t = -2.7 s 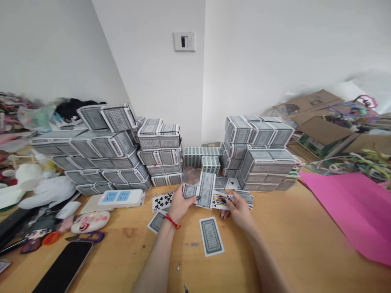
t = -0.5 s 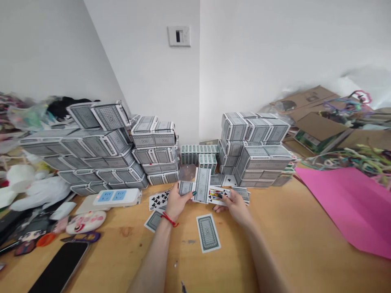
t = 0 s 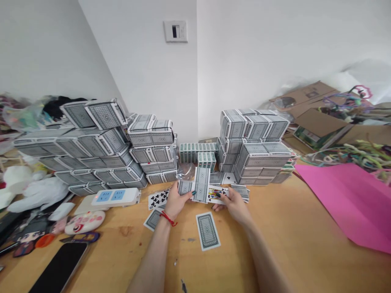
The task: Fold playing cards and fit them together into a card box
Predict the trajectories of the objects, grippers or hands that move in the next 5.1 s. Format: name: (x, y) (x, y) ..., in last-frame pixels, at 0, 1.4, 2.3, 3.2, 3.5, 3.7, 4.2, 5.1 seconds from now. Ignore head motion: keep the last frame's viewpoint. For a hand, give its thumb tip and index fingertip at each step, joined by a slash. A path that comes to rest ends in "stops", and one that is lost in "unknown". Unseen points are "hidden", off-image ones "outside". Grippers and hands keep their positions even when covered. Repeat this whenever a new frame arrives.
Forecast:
face playing card: (218, 195) (218, 195) (215, 188) (216, 182) (217, 187) (219, 186) (217, 188) (216, 196)
right hand: (219, 193)/(222, 196) (218, 193)/(221, 195) (220, 186)/(220, 188) (224, 185)/(220, 189) (224, 185)/(222, 186) (222, 186)/(225, 189) (217, 188)/(216, 187) (216, 193)/(217, 198)

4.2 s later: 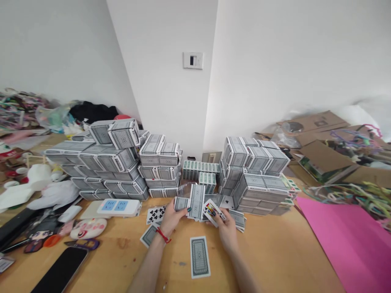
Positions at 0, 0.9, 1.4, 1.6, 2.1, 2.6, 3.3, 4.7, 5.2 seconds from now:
folded playing card assembly: (192, 203) (193, 207) (195, 208) (196, 209) (198, 212) (199, 211) (195, 208) stops
face playing card: (214, 213) (212, 222) (212, 223) (213, 224) (212, 225) (214, 221) stops
left hand: (189, 209)/(186, 202) (189, 212)/(185, 202) (189, 214)/(186, 200) (190, 216)/(187, 203) (193, 219)/(190, 206) (194, 217)/(189, 204) (192, 215)/(186, 201) stops
right hand: (214, 214)/(214, 211) (213, 219)/(213, 223) (211, 220)/(211, 223) (211, 221)/(212, 223) (212, 216)/(212, 223) (211, 215)/(212, 218) (212, 217)/(213, 220) (213, 218)/(214, 221) (213, 218)/(215, 222)

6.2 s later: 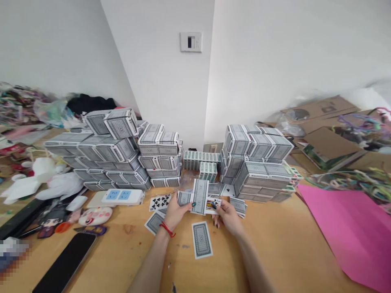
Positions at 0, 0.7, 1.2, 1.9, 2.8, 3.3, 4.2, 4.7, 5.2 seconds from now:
folded playing card assembly: (195, 197) (197, 197) (196, 197) (199, 199) (201, 199) stops

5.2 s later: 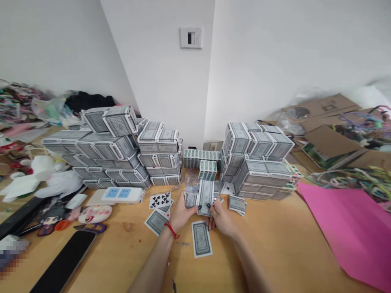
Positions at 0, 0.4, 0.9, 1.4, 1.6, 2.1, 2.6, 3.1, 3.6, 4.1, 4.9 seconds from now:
folded playing card assembly: (203, 198) (203, 198) (205, 191) (209, 203) (207, 219) (204, 210) (204, 213) (205, 213) (206, 218) (206, 218) (204, 215)
left hand: (198, 207)/(193, 194) (198, 206)/(193, 194) (198, 203)/(198, 199) (189, 202)/(205, 205) (189, 196)/(203, 201) (196, 202)/(197, 200) (194, 202)/(196, 197) (194, 199)/(199, 202) (200, 207)/(202, 207) (201, 207)/(202, 207) (198, 200)/(199, 203)
right hand: (209, 204)/(211, 210) (209, 204)/(211, 209) (216, 200)/(215, 197) (221, 198)/(216, 195) (214, 204)/(211, 200) (219, 202)/(214, 201) (212, 207)/(209, 200) (215, 206)/(213, 201) (214, 208)/(211, 203) (214, 208)/(211, 204) (213, 206)/(210, 201)

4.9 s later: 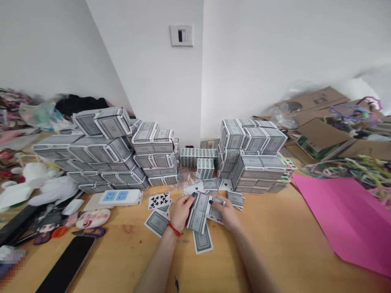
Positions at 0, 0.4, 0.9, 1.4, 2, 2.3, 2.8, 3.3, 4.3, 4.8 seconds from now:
folded playing card assembly: (203, 212) (205, 210) (206, 206) (195, 195) (193, 195) (195, 195) (192, 190) (187, 190) stops
black number playing card: (203, 238) (203, 238) (203, 238) (203, 238) (205, 238) (203, 240) (212, 203) (219, 193) (215, 201) (215, 205)
left hand: (196, 198)/(198, 201) (198, 201)/(197, 207) (200, 201)/(199, 198) (187, 196)/(189, 191) (188, 195)/(184, 185) (189, 195)/(181, 183) (194, 202)/(193, 194) (190, 198)/(186, 189) stops
right hand: (211, 202)/(209, 197) (214, 201)/(212, 197) (218, 195)/(215, 194) (202, 228)/(199, 214) (206, 247)/(204, 217) (202, 234)/(203, 231) (216, 201)/(219, 208) (226, 197)/(220, 191) (215, 203)/(215, 203) (215, 206)/(216, 207)

